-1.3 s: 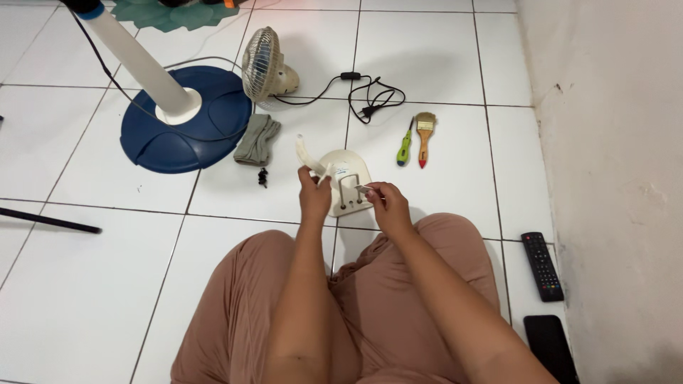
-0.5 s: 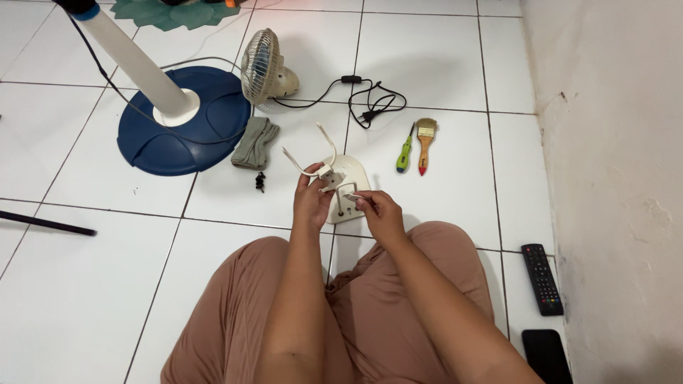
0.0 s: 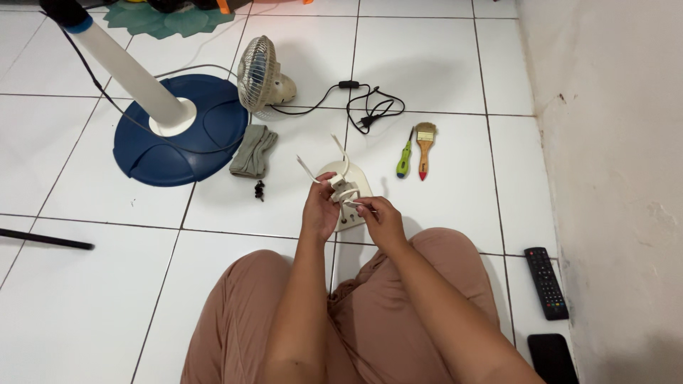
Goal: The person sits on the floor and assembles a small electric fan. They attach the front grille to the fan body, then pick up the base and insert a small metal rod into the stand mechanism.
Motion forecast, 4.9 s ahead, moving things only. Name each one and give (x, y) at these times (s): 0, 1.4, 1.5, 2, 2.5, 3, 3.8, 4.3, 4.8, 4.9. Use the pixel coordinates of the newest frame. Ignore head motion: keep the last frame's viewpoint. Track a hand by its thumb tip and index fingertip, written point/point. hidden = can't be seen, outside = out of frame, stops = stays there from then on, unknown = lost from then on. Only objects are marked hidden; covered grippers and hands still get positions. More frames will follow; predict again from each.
white fan base with metal stand: (348, 197) (347, 201) (347, 201) (347, 201) (344, 196) (345, 193) (344, 192) (336, 188) (332, 180) (331, 179)
left hand: (324, 182)/(333, 173) (336, 180)/(345, 177) (330, 176)/(340, 175) (321, 171)/(336, 179) (335, 175)/(347, 186) (336, 177)/(348, 187) (335, 180)/(346, 190) (319, 189)/(327, 190) (270, 187)/(262, 182) (268, 188)/(263, 184)
right hand: (359, 208)/(356, 201) (366, 202)/(368, 196) (366, 203)/(369, 198) (370, 204)/(372, 197) (363, 204)/(368, 196) (355, 199)/(369, 194) (354, 200)/(356, 188) (343, 193)/(346, 182) stops

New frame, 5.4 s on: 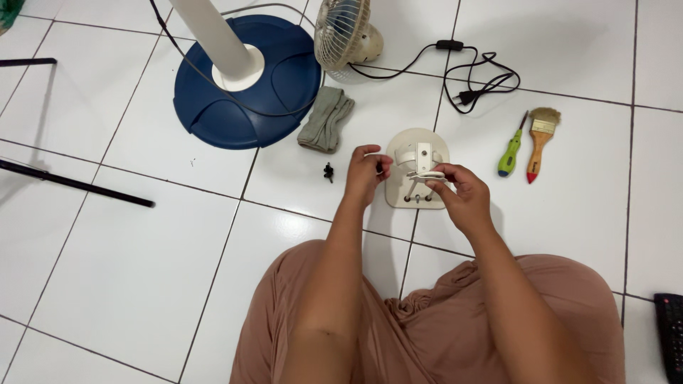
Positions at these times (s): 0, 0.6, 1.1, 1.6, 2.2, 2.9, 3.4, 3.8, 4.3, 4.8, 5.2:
white U-shaped fan bracket: (423, 154) (430, 155) (437, 144) (422, 143) (427, 140) (425, 140) (432, 140) (432, 139) (434, 140) (461, 167) (470, 185)
white fan base with metal stand: (416, 171) (420, 173) (422, 174) (421, 170) (419, 170) (421, 168) (425, 169) (425, 167) (428, 168) (447, 200) (458, 219)
small black knob screw: (379, 167) hidden hidden (412, 160) hidden hidden hidden (407, 178) (409, 180) (418, 199) (413, 237)
left hand: (377, 154)/(379, 147) (446, 148)/(413, 152) (438, 152)/(416, 142) (406, 146)/(420, 132) (414, 144)/(424, 135) (409, 152)/(414, 158) (416, 166)/(423, 167) (421, 172)/(419, 166) (422, 173)/(422, 167) (427, 187)/(432, 178) (407, 207)/(402, 195)
right hand: (428, 184)/(433, 169) (427, 184)/(432, 169) (428, 184)/(433, 168) (427, 181)/(436, 163) (426, 180)/(436, 160) (428, 178)/(433, 161) (431, 178)/(437, 162) (433, 178)/(438, 161) (437, 178)/(442, 167) (438, 199)/(451, 198) (438, 213)/(450, 219)

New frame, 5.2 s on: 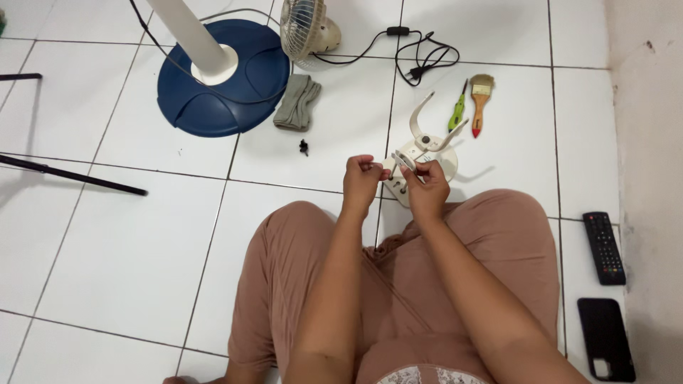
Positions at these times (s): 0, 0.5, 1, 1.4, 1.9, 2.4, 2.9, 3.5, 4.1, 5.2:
small black knob screw: (381, 171) (387, 177) (390, 176) (389, 173) (391, 172) (393, 172) (393, 172) (396, 172) (396, 173) hidden
left hand: (378, 168)/(373, 160) (390, 178)/(385, 171) (391, 176)/(388, 173) (393, 175)/(389, 172) (394, 174)/(390, 171) (396, 173)/(391, 172) (396, 173)/(392, 171) (395, 175)/(393, 172) (393, 171)/(390, 170) (399, 164)/(396, 162)
right hand: (404, 169)/(414, 172) (401, 176)/(410, 176) (402, 177)/(411, 175) (402, 177)/(411, 175) (401, 179)/(410, 176) (403, 178)/(411, 175) (403, 179)/(411, 176) stops

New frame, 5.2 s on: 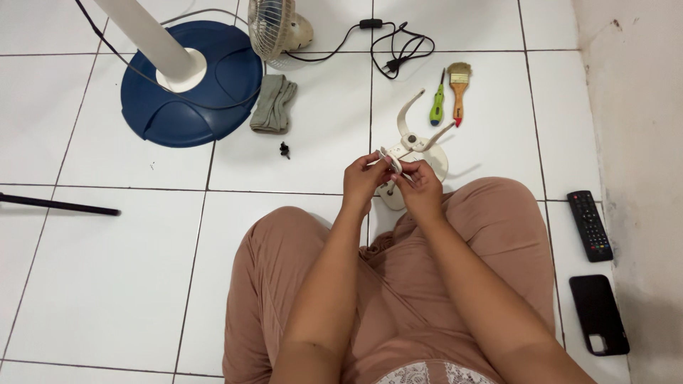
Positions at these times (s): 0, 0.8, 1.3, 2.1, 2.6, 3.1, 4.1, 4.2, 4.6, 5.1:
white U-shaped fan bracket: (411, 141) (399, 148) (404, 148) (417, 139) (418, 145) (416, 141) stops
right hand: (394, 176)/(401, 168) (410, 160)/(408, 168) (406, 160)/(417, 152) (404, 169)/(405, 166) (402, 169)/(416, 168) (402, 165)/(404, 154) stops

